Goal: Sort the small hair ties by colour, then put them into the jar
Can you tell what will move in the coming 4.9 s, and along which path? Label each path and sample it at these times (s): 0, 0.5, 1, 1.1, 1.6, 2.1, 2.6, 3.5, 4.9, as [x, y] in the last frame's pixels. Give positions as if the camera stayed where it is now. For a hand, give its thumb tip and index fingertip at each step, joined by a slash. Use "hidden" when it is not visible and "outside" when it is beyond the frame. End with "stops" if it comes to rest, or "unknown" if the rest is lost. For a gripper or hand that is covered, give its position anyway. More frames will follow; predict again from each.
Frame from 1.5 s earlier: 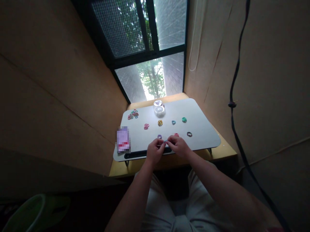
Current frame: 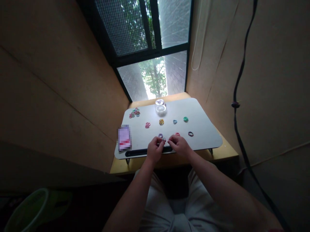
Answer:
small light blue hair tie: [166, 141] [167, 141] [168, 135] [169, 132] [175, 119] [175, 120] hidden hidden hidden
small light blue hair tie: hidden hidden hidden hidden hidden hidden hidden [135, 117] [159, 132]
left hand: [165, 140]/[163, 142] [166, 142]/[165, 143] [168, 136]/[166, 136] [169, 133]/[168, 134] [174, 119]/[175, 118] [175, 119]/[175, 119] [151, 117]/[152, 117] [136, 118]/[137, 117] [159, 131]/[158, 131]

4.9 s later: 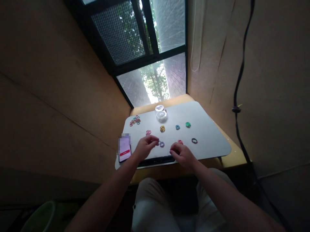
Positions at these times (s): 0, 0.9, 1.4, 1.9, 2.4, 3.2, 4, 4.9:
small light blue hair tie: [159, 142] [170, 149] [179, 126] [177, 125] hidden hidden hidden hidden
small light blue hair tie: hidden hidden hidden hidden hidden hidden [139, 128] [169, 151]
left hand: [159, 142]/[158, 140] [170, 149]/[170, 147] [177, 128]/[178, 126] [177, 126]/[177, 123] [173, 123]/[174, 122] [141, 124]/[142, 124] [138, 129]/[140, 128] [167, 153]/[168, 151]

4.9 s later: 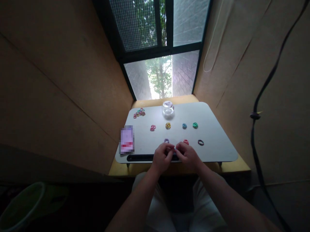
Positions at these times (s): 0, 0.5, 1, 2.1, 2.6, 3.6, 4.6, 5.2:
small light blue hair tie: [175, 149] [175, 149] [175, 150] [175, 150] [174, 149] [175, 149] [184, 123] [184, 125]
left hand: [172, 150]/[174, 148] [174, 150]/[173, 151] [173, 149]/[172, 150] [175, 151]/[173, 153] [172, 147]/[171, 148] [174, 149]/[172, 150] [183, 123]/[183, 124] [182, 127]/[186, 126]

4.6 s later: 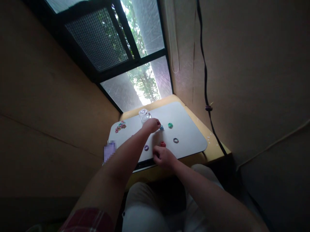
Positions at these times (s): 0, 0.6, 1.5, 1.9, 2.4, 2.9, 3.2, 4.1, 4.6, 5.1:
small red hair tie: hidden hidden hidden hidden [118, 131] [118, 132] [118, 135] [151, 154] stops
left hand: [159, 126]/[160, 127] [160, 131]/[163, 129] [113, 139]/[114, 137] [114, 139]/[114, 136] [119, 134]/[120, 132] [119, 134]/[120, 134] [118, 135]/[119, 135] [151, 155]/[150, 156] [152, 157]/[153, 157] [149, 155]/[151, 155]
right hand: [156, 157]/[155, 156] [155, 156]/[155, 157] [158, 158]/[156, 159] [158, 160]/[158, 162] [158, 160]/[158, 162] [158, 160]/[158, 162] [157, 159]/[157, 162] [153, 155]/[152, 156] [154, 156]/[154, 157] [154, 157]/[154, 157]

